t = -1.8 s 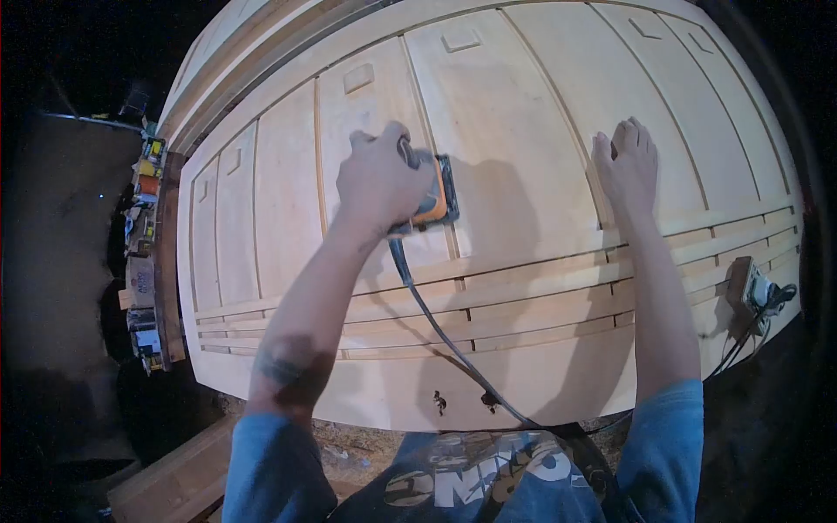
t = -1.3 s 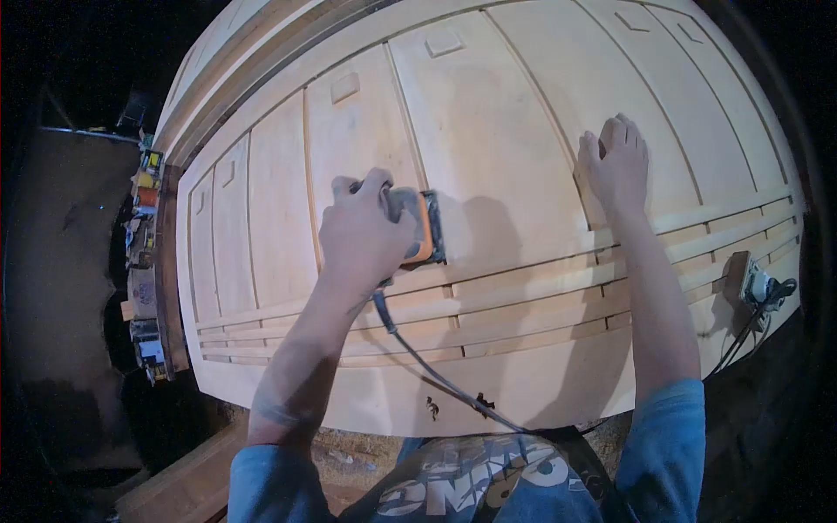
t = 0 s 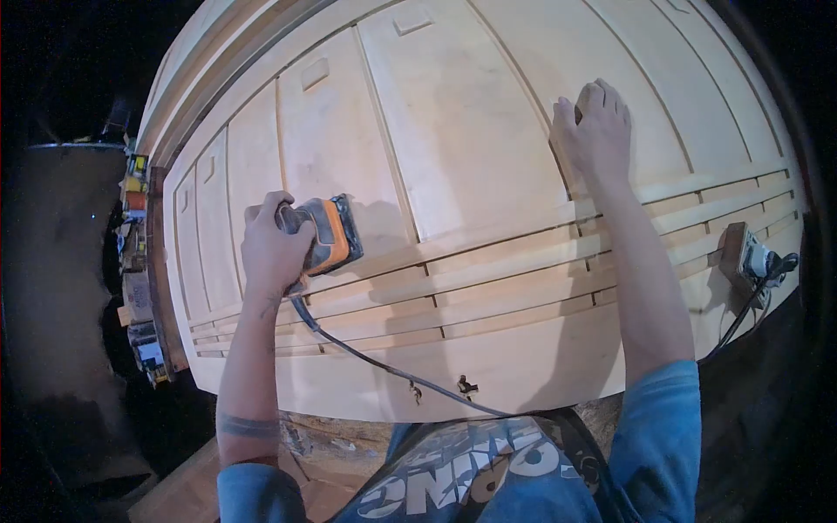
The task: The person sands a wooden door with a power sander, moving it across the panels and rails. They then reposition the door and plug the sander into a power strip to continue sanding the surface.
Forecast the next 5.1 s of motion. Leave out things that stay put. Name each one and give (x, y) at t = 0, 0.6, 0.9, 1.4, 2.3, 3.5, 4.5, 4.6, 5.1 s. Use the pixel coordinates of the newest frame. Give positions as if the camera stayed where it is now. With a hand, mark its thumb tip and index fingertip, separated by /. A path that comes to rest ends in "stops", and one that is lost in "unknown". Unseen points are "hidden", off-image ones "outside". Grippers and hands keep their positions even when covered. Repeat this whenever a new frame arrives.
orange and gray corded power sander: (320, 235) (406, 206) (456, 196) (545, 182) (495, 188) (317, 239) (306, 239) (314, 227) (281, 146)
left hand: (306, 226)/(289, 200) (393, 193)/(372, 157) (444, 171)/(413, 139) (553, 143)/(510, 113) (500, 149)/(452, 124) (309, 230)/(286, 204) (293, 236)/(275, 212) (299, 218)/(281, 194) (273, 121)/(257, 116)
right hand: (567, 100)/(591, 89) (567, 101)/(593, 89) (566, 102)/(593, 90) (581, 95)/(601, 83) (604, 92)/(610, 84) (600, 94)/(610, 86) (460, 159)/(445, 116) (464, 83)/(470, 48) (454, 110)/(445, 74)

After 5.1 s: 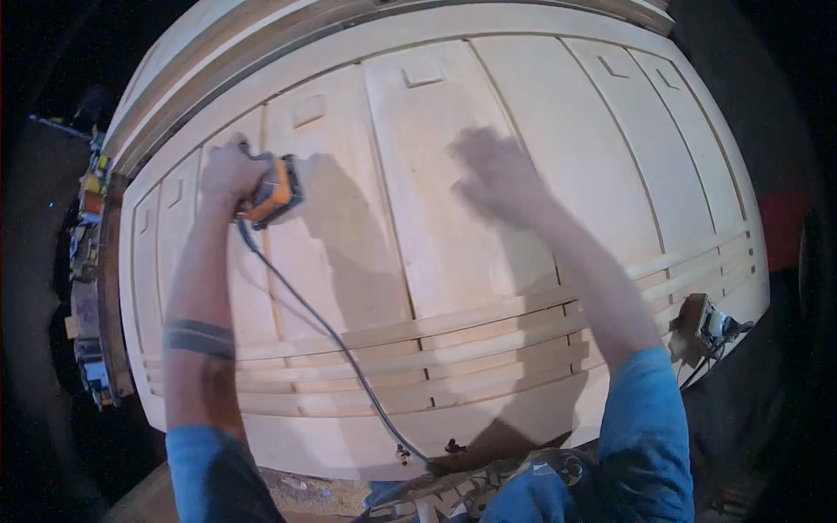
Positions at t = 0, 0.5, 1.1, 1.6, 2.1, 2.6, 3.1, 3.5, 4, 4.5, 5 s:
orange and gray corded power sander: (268, 190) (270, 208) (295, 142) (310, 136) (272, 157) (317, 158) (324, 181) (291, 195) (276, 188) (257, 171) (248, 200)
left hand: (264, 160)/(245, 149) (261, 187)/(246, 169) (294, 118)/(283, 99) (314, 104)/(295, 90) (268, 129)/(256, 116) (317, 129)/(306, 110) (320, 155)/(311, 135) (286, 171)/(271, 152) (270, 166)/(255, 150) (255, 149)/(239, 133) (242, 187)/(231, 165)
right hand: (462, 186)/(457, 145) (485, 163)/(497, 125) stops

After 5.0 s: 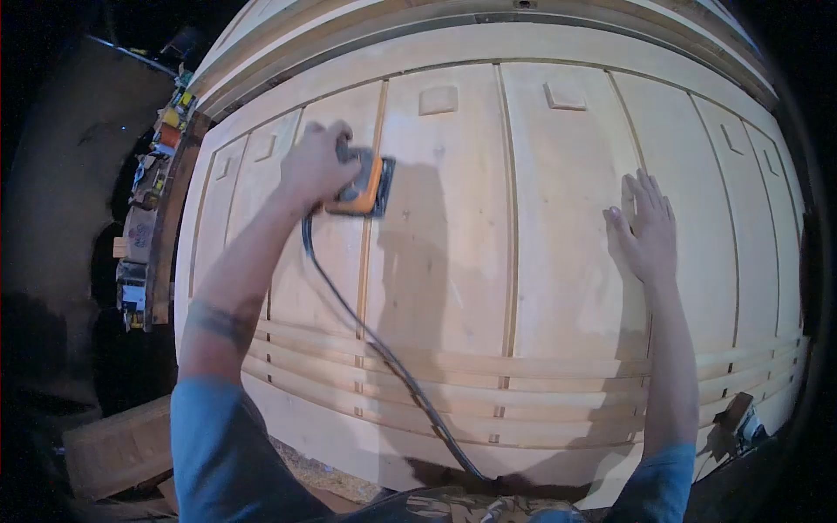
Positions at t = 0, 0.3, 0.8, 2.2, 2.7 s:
orange and gray corded power sander: (358, 182) (362, 112) (362, 237) (366, 144) (359, 184)
left hand: (354, 165)/(345, 138) (366, 88)/(357, 70) (349, 227)/(344, 194) (363, 126)/(363, 99) (353, 171)/(354, 139)

